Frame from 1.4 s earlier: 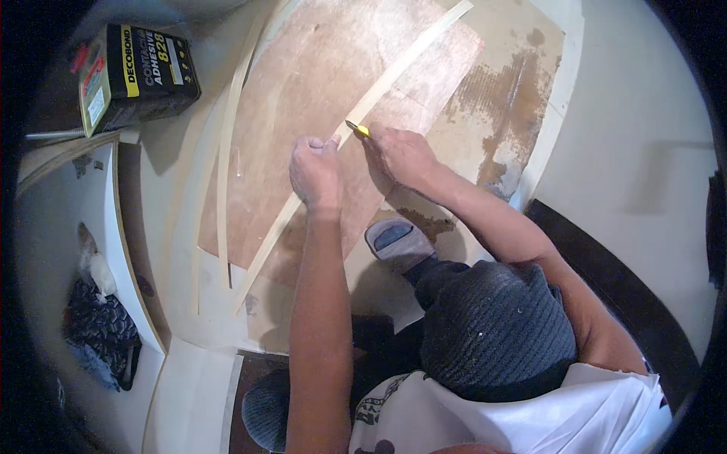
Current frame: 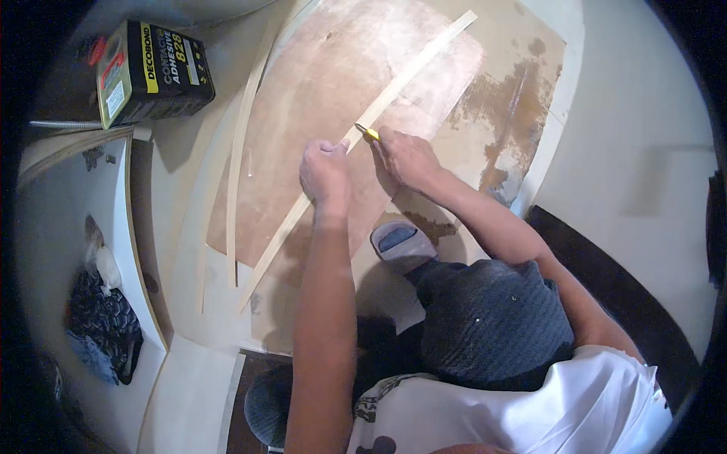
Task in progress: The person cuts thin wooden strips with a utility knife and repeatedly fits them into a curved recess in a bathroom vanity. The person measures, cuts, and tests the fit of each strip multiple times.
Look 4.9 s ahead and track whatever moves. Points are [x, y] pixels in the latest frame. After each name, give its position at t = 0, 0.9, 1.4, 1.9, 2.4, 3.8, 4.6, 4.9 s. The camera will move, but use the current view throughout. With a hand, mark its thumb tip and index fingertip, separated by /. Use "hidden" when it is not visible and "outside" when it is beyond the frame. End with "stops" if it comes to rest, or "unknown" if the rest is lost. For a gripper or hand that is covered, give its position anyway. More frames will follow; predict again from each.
yellow utility knife: [371, 134] [372, 136] [371, 134] [379, 142] [389, 148] [344, 273] [334, 240] [337, 229]
long thin wooden strip: [358, 132] [358, 134] [355, 134] [358, 129] [357, 134] [306, 256] [313, 267] [311, 262]
shorter thin wooden strip: [292, 218] [290, 215] [291, 214] [289, 222] [288, 234] [218, 367] stops
left hand: [344, 144]/[330, 153] [345, 143]/[332, 153] [344, 143]/[332, 152] [341, 144]/[332, 154] [347, 153]/[334, 145] [295, 283]/[307, 263] [316, 293]/[322, 275] [316, 285]/[325, 274]
right hand: [376, 144]/[388, 140] [380, 147]/[389, 145] [384, 148]/[386, 145] [392, 155]/[393, 149] [395, 163]/[407, 165] [302, 212]/[296, 206] [310, 260]/[307, 270] [307, 255]/[305, 264]

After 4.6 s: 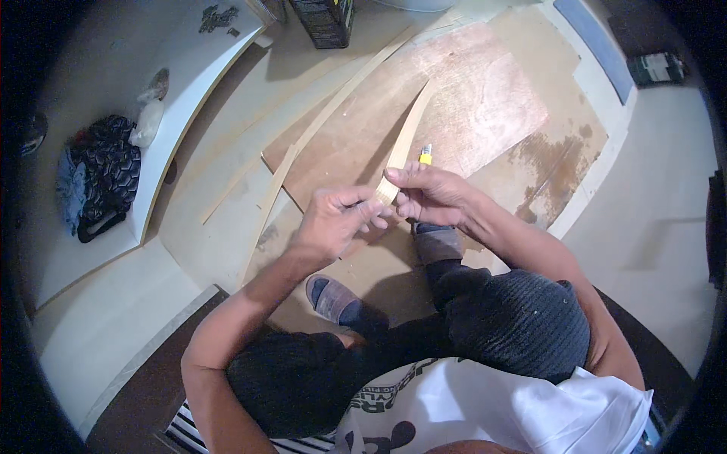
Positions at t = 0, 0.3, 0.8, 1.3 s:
yellow utility knife: [425, 162] [426, 161] [413, 204] [423, 169]
long thin wooden strip: [391, 182] [388, 179] [403, 158] [376, 178]
left hand: [380, 206]/[388, 199] [385, 197]/[391, 199] [381, 186]/[384, 192] [379, 201]/[384, 200]
right hand: [395, 171]/[383, 182] [389, 170]/[378, 183] [391, 172]/[396, 167] [384, 181]/[377, 197]

